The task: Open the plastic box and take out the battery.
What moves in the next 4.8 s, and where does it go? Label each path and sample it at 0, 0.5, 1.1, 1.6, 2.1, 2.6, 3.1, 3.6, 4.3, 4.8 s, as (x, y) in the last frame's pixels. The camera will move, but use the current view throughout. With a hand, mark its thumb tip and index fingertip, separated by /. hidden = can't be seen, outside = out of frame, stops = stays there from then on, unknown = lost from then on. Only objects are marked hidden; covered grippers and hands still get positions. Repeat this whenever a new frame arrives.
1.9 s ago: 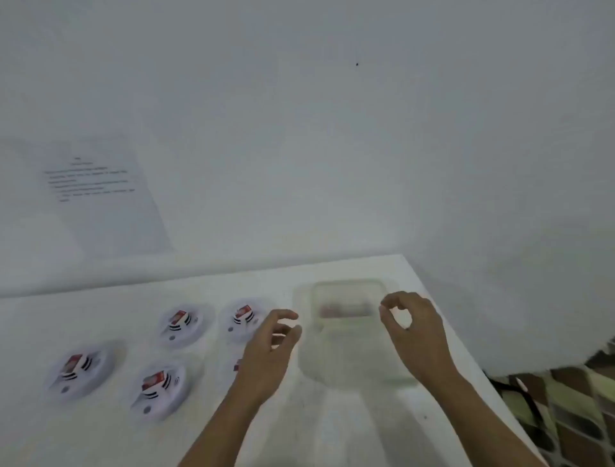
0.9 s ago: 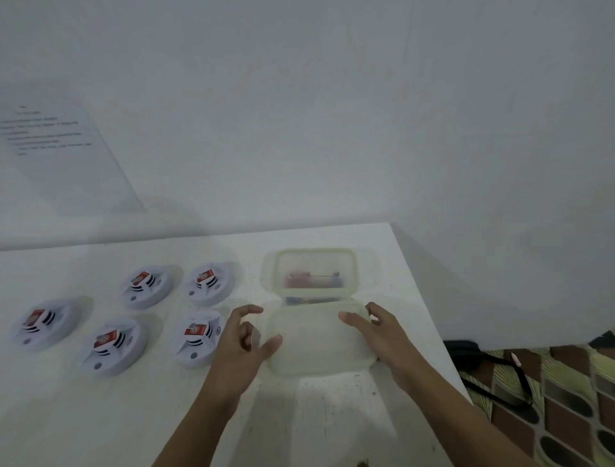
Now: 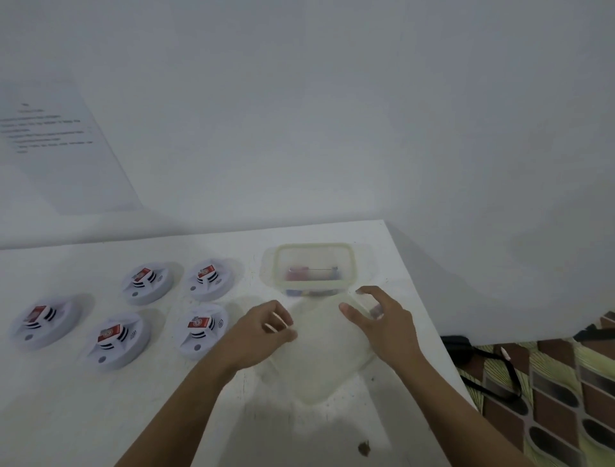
empty clear plastic box: (320, 351) (318, 361) (319, 361) (319, 362) (322, 365) (314, 351) stops
clear lid with green rim: (320, 347) (317, 357) (317, 356) (317, 357) (321, 357) (314, 310) (295, 224) (301, 199) (309, 235) (310, 236)
left hand: (298, 332)/(293, 323) (307, 362)/(284, 306) (303, 361)/(277, 329) (304, 361)/(287, 327) (314, 362)/(286, 314) (285, 287)/(274, 265) (276, 196)/(261, 189) (265, 203)/(268, 190) (285, 249)/(281, 232) (283, 255)/(280, 247)
right hand: (341, 302)/(357, 295) (329, 319)/(339, 322) (326, 315)/(336, 319) (323, 317)/(340, 319) (319, 327)/(341, 312) (331, 275)/(330, 267) (297, 248)/(293, 231) (324, 212)/(329, 195) (339, 231)/(338, 230) (338, 249)/(345, 245)

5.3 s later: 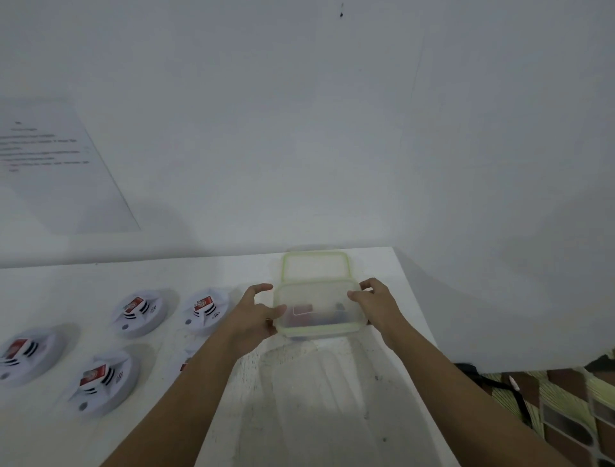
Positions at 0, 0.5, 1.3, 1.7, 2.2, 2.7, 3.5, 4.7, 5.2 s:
clear plastic box of batteries: (319, 313) (319, 312) (318, 316) (311, 326) (304, 327) stops
clear lid with green rim: (319, 306) (318, 306) (318, 309) (310, 320) (304, 320) (305, 319) (302, 317) (310, 238) (315, 264)
left hand: (285, 311)/(276, 290) (293, 290)/(283, 281) (302, 303)/(297, 288) (299, 302)/(282, 306) (294, 312)/(285, 294) (294, 306)/(288, 289) (295, 294)/(287, 281) (271, 247)/(268, 240) (279, 274)/(283, 269)
right hand: (349, 293)/(354, 292) (350, 279)/(354, 291) (334, 297)/(361, 293) (329, 304)/(345, 305) (319, 309)/(336, 298) (319, 312)/(336, 299) (311, 309)/(341, 290) (358, 233)/(349, 229) (348, 251)/(343, 250)

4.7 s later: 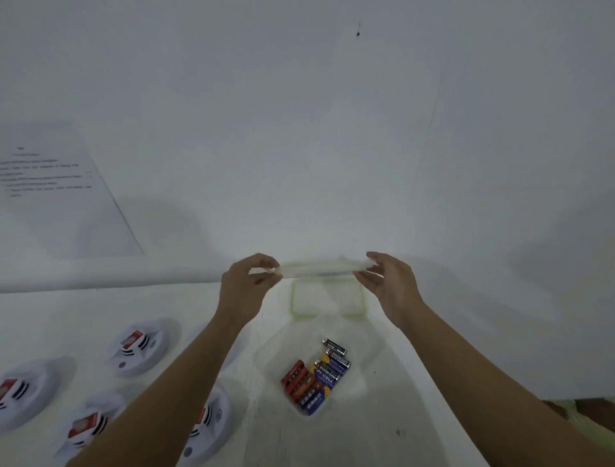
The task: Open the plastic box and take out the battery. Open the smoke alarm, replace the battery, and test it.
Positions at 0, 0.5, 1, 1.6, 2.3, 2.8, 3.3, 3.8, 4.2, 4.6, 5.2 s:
empty clear plastic box: (338, 464) (338, 464) (338, 464) (338, 464) outside (329, 434) (328, 429) (331, 421) (354, 425) (338, 434) (338, 434)
clear plastic box of batteries: (317, 368) (317, 368) (317, 371) (326, 355) (329, 364) (329, 364) (329, 364) (329, 358) (346, 361) (333, 360) (333, 360)
clear lid with green rim: (322, 268) (327, 295) stops
left hand: (280, 278)/(277, 271) (289, 306)/(292, 300) (289, 386)/(280, 365) (282, 336)/(289, 327) (298, 453)/(339, 441) (278, 443)/(285, 400) (289, 434)/(293, 401) (289, 386)/(288, 352) (314, 389)/(309, 355) (239, 398)/(253, 390) (207, 459)/(213, 387)
right hand: (375, 262)/(365, 258) (363, 281)/(358, 280) (362, 342)/(344, 326) (369, 355)/(361, 340) outside (378, 424)/(369, 409) (376, 417)/(366, 397) (379, 394)/(367, 361) (396, 388)/(384, 360) (350, 388)/(343, 382) (236, 400)/(232, 383)

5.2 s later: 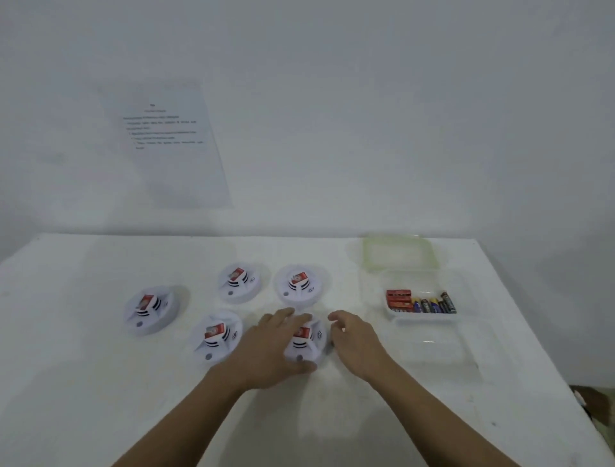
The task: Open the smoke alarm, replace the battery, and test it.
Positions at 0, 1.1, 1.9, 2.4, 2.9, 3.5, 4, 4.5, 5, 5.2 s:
round white smoke alarm: (304, 339) (308, 286) (313, 319) (312, 309) (315, 309) (319, 315) (322, 329) (318, 302) stops
white alarm mounting plate: hidden (310, 285) (318, 317) (316, 308) (319, 308) (322, 314) (325, 327) (321, 300) stops
left hand: (317, 364)/(312, 314) (312, 306)/(293, 245) (317, 365)/(326, 273) (322, 360)/(323, 269) (318, 352)/(326, 275) (321, 359)/(332, 278) (316, 372)/(338, 303) (325, 347)/(322, 261) (322, 349)/(333, 276) (321, 343)/(337, 271)
right hand: (336, 323)/(327, 313) (321, 270)/(321, 255) (317, 339)/(309, 295) (308, 335)/(304, 283) (312, 328)/(309, 280) (314, 333)/(311, 286) (313, 346)/(306, 302) (312, 319)/(321, 276) (317, 324)/(318, 287) (317, 321)/(317, 279)

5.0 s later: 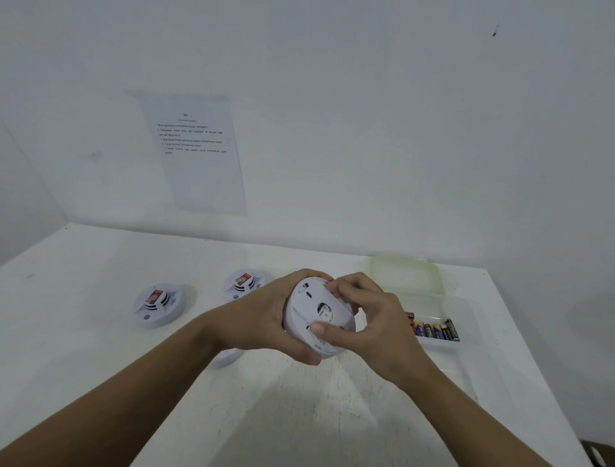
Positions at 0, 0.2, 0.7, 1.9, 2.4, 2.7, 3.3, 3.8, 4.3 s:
round white smoke alarm: (319, 317) (321, 312) (306, 324) (288, 335) (340, 323) (375, 336) (421, 341) (423, 330) (411, 314)
white alarm mounting plate: (322, 314) (323, 310) (311, 322) (329, 377) stops
green battery: hidden hidden hidden (263, 328) (342, 335) (409, 355) (506, 370) (506, 345) (477, 311)
black Eveready battery: hidden hidden hidden (280, 331) (338, 329) (377, 344) (426, 351) (430, 338) (418, 319)
left hand: (317, 358)/(335, 287) (315, 352)/(339, 283) (304, 363)/(322, 290) (301, 383)/(287, 302) (332, 367)/(329, 288) (377, 379)/(379, 294) (442, 393)/(418, 310) (444, 375)/(416, 291) (421, 352)/(406, 286)
right hand: (313, 331)/(319, 297) (314, 328)/(319, 288) (306, 340)/(309, 307) (329, 324)/(323, 324) (363, 310)/(357, 293) (391, 309)/(387, 302) (443, 353)/(448, 339) (441, 342)/(446, 336) (422, 339)/(432, 316)

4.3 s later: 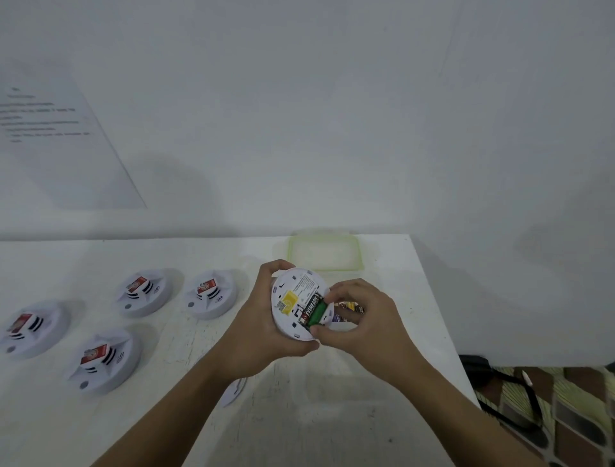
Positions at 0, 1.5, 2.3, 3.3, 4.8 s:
round white smoke alarm: (302, 304) (257, 339) (290, 343) (289, 329) (254, 299)
green battery: (318, 314) (336, 371) stops
black Eveready battery: (309, 309) (264, 348) (299, 353) (307, 332) (301, 373)
red battery: hidden (315, 310) (315, 310) hidden (313, 297)
left hand: (313, 344)/(296, 274) (278, 387)/(255, 304) (302, 395)/(299, 312) (300, 380)/(300, 288) (270, 339)/(254, 266)
right hand: (312, 331)/(324, 304) (314, 359)/(313, 356) (291, 369)/(304, 340) (321, 321)/(314, 319) (324, 295)/(317, 290)

